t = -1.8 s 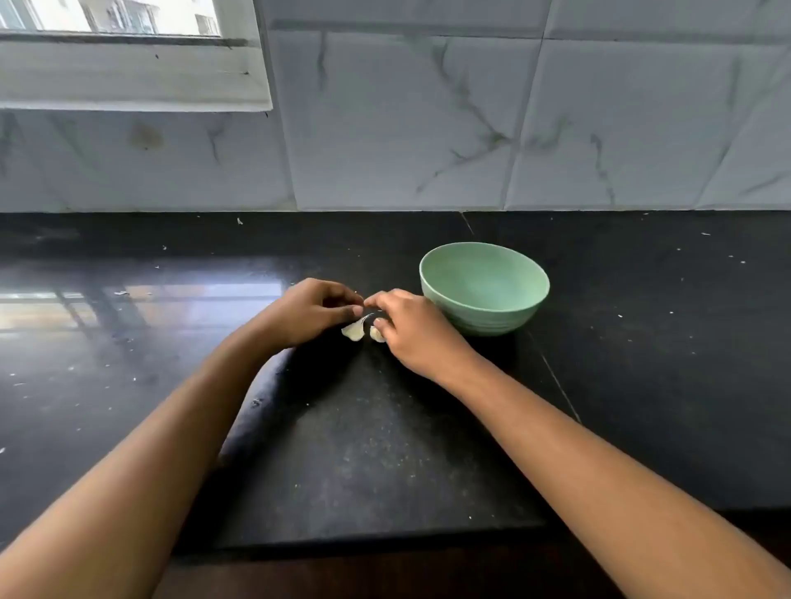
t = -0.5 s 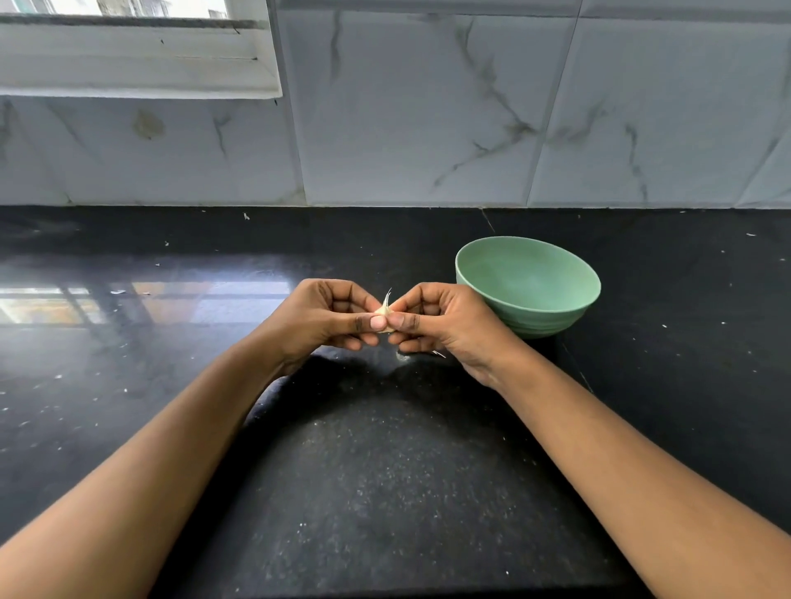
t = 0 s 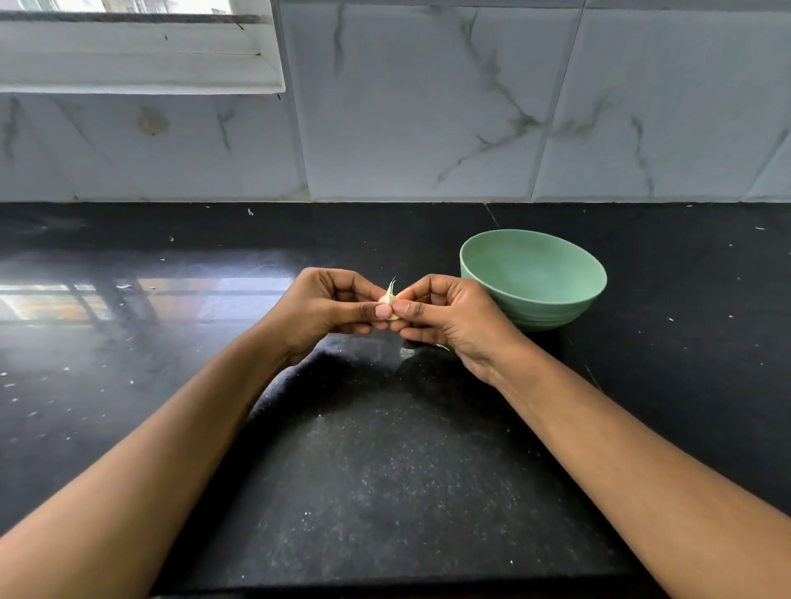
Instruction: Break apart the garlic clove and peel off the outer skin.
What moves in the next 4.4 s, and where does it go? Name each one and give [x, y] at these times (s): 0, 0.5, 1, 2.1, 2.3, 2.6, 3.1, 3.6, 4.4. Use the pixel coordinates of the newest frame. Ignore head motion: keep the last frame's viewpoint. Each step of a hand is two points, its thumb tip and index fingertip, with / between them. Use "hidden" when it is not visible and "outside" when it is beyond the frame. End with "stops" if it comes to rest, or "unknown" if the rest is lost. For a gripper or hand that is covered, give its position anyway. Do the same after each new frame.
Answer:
garlic clove with curled tip: [389, 300] [391, 292] [394, 292] [412, 352] [413, 358] stops
plump garlic clove: hidden hidden hidden [376, 289] [378, 291] [389, 290] [398, 283] [402, 291] [409, 327]
small garlic clove: hidden hidden hidden hidden hidden hidden hidden [388, 290] [386, 342]
left hand: [389, 313]/[392, 304] [389, 305]/[393, 296] [392, 304]/[394, 293] [373, 293]/[380, 283] [378, 294]/[384, 284] [386, 298]/[392, 285] [397, 296]/[396, 291] [389, 296]/[394, 289] [381, 348]/[386, 343]
right hand: [389, 307]/[397, 304] [393, 297]/[398, 298] [393, 293]/[400, 294] [410, 348]/[403, 346] [425, 321]/[410, 322] [399, 292]/[395, 282] [394, 288]/[395, 287] [400, 282]/[396, 283] [406, 322]/[406, 322]

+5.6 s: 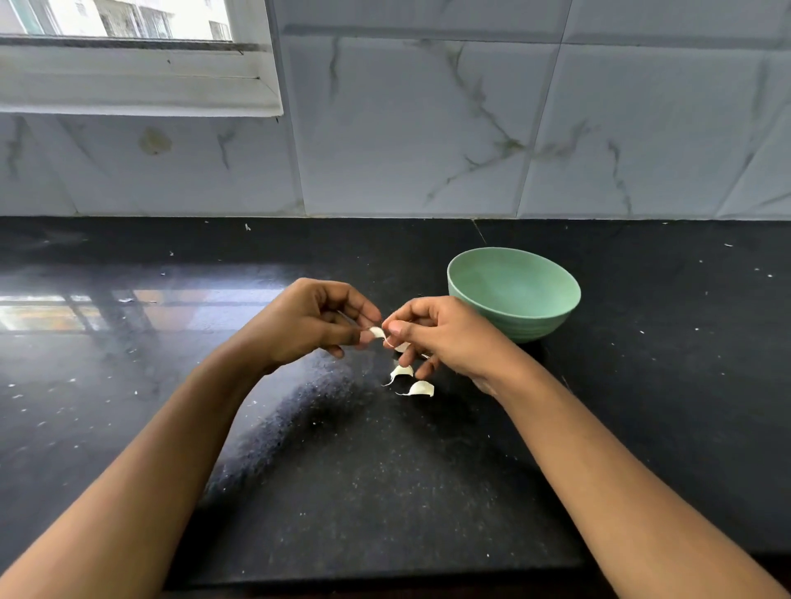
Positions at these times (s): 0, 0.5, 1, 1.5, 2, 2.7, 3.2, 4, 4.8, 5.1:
small garlic clove: [377, 332] [387, 350] [390, 320] [389, 359] stops
long-stemmed garlic clove: [400, 342] [400, 342] [400, 342] [403, 341] [406, 340] [395, 312] [393, 309] [394, 307] [389, 302] [386, 303]
left hand: [368, 337]/[376, 323] [370, 367]/[382, 332] [380, 324]/[378, 320] [363, 356]/[384, 344] [389, 351]/[395, 333] [389, 322]/[394, 307] [386, 312]/[393, 304] [400, 324]/[396, 308] [387, 306]/[400, 299] [380, 304]/[396, 301]
right hand: [390, 331]/[384, 333] [382, 350]/[384, 345] [388, 321]/[398, 318] [389, 353]/[386, 348] [422, 328]/[400, 317] [383, 332]/[398, 312] [397, 307]/[396, 304] [395, 306]/[395, 301] [404, 292]/[406, 293] [405, 289]/[400, 284]

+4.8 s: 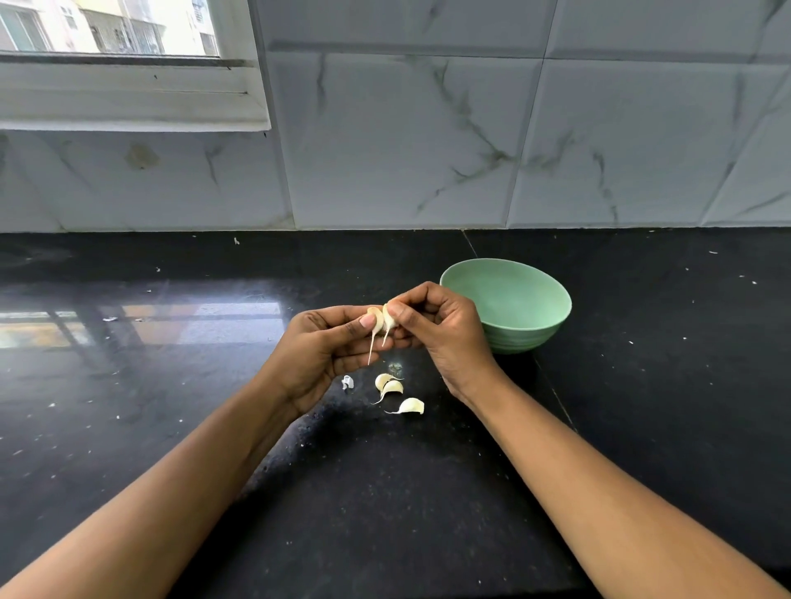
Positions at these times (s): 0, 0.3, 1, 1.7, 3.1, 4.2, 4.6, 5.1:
long-stemmed garlic clove: [376, 320] [373, 321] [363, 324] [370, 335] [376, 366] stops
slender garlic clove: [388, 317] [389, 315] [394, 306] [394, 311] [382, 323] [389, 314] [399, 354] [399, 360]
tiny garlic clove: hidden hidden hidden hidden hidden [364, 318] [367, 328] [381, 321]
left hand: [373, 323]/[387, 315] [367, 321]/[383, 318] [371, 338]/[368, 315] [372, 337]/[374, 329] [380, 323]/[382, 319] [364, 303]/[367, 304] [367, 316]/[375, 312] [373, 323]/[373, 320]
right hand: [391, 308]/[393, 310] [392, 305]/[387, 300] [399, 297]/[390, 296] [399, 300]/[393, 298] [378, 327]/[382, 311] [386, 313]/[384, 303] [396, 352]/[390, 334] [386, 341]/[382, 311]

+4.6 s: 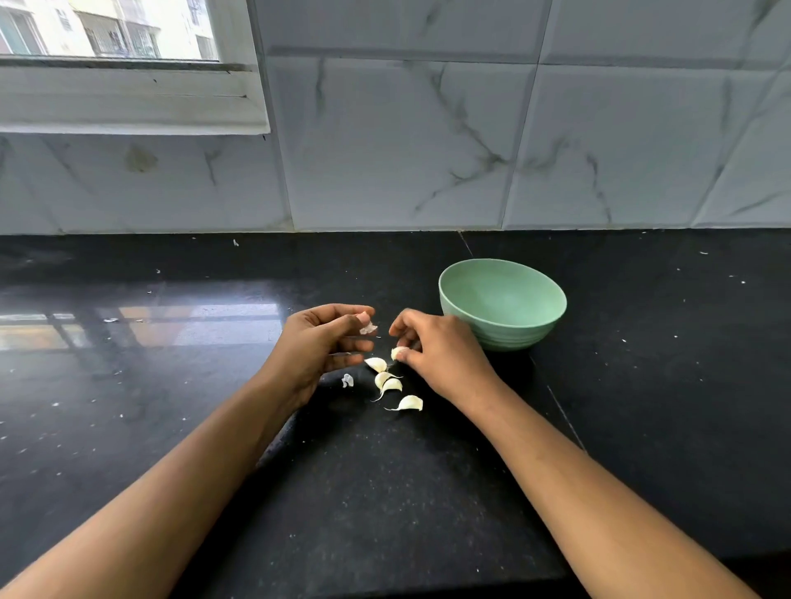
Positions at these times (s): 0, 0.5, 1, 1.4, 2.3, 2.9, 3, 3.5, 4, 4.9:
plump garlic clove: [410, 403] [410, 403] [410, 403] [410, 403] [410, 403] [410, 403] [410, 403] [415, 358] hidden hidden
long-stemmed garlic clove: [376, 364] [376, 364] [376, 364] [376, 364] [376, 364] [376, 364] [376, 364] [376, 364] [383, 348] [401, 331]
tiny garlic clove: [367, 327] [381, 321] [384, 325] [381, 321] [367, 300] [356, 319] [356, 318] [354, 318] [354, 318] [363, 359]
scrap of white garlic skin: hidden hidden hidden hidden [372, 351] [370, 382] stops
left hand: [366, 316]/[375, 312] [373, 322]/[373, 320] [377, 327]/[380, 325] [375, 327]/[379, 320] [362, 306]/[363, 301] [348, 318]/[354, 316] [347, 318]/[354, 317] [342, 317]/[352, 317] [340, 317]/[351, 316] [352, 359]/[358, 360]
right hand: [395, 351]/[390, 333] [386, 341]/[381, 311] [384, 329]/[386, 313] [382, 322]/[384, 306] [375, 352]/[376, 352] [361, 391]/[355, 381] [378, 358]/[366, 347] [411, 365]/[405, 353] [393, 357]/[378, 351] [416, 355]/[417, 338]

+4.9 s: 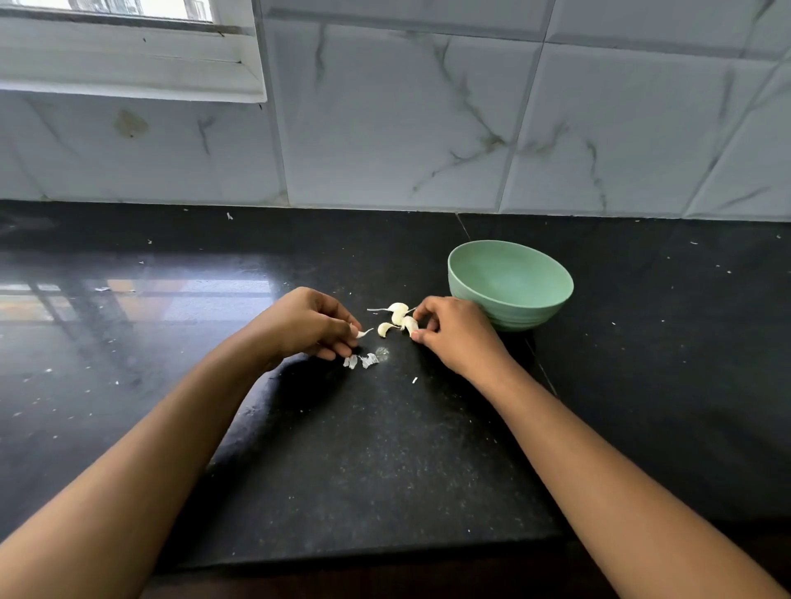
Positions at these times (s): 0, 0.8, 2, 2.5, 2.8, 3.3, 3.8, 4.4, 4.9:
tiny garlic clove: [361, 333] [362, 333] [425, 349] [425, 355] [438, 374] [429, 372] [430, 351] [410, 371] [395, 347]
left hand: [350, 333]/[356, 334] [359, 335]/[361, 333] [412, 356]/[402, 332] [368, 314]/[369, 314] [345, 306]/[341, 287] [347, 361]/[339, 303] [355, 369]/[343, 310] [359, 367]/[347, 312] [359, 367]/[348, 314]
right hand: [413, 332]/[414, 315] [419, 337]/[393, 339] [420, 335]/[424, 334] [419, 342]/[418, 341] [430, 385]/[429, 369] [426, 373]/[425, 369] [429, 356]/[422, 347] [414, 364]/[416, 365] [408, 369]/[410, 371]

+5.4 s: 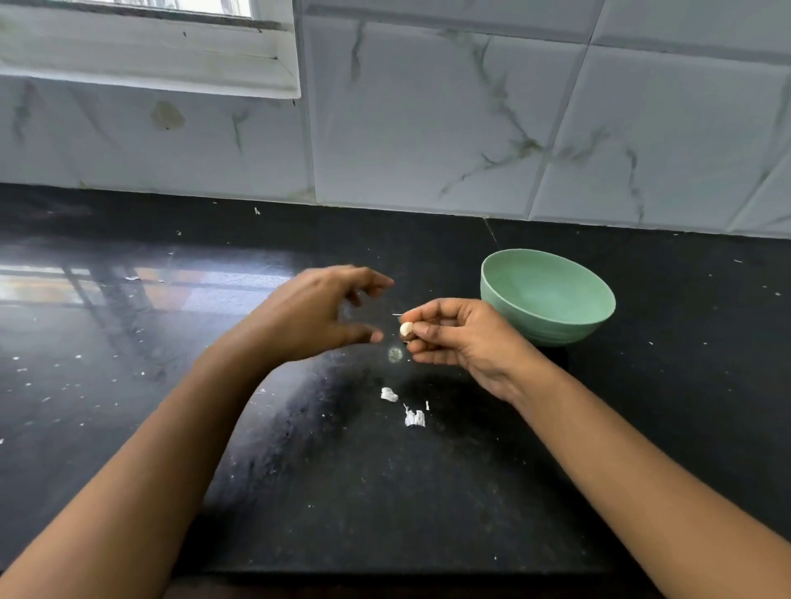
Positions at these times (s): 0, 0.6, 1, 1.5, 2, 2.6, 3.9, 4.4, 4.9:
tiny garlic clove: [407, 329] [420, 315] [414, 314] [417, 311] [419, 314] [421, 313] [426, 311] [394, 299] [403, 307]
left hand: [387, 337]/[395, 281] [419, 329]/[425, 306] [419, 321]/[418, 310] [419, 322]/[417, 310] [424, 324]/[422, 313] [425, 324]/[423, 312] [428, 322]/[431, 306] [393, 303]/[408, 296] [400, 314]/[408, 308]
right hand: [409, 331]/[405, 324] [423, 317]/[426, 309] [421, 316]/[416, 315] [421, 309]/[422, 313] [425, 310]/[426, 316] [426, 312]/[424, 316] [430, 307]/[432, 316] [415, 348]/[410, 362] [413, 369]/[419, 358]

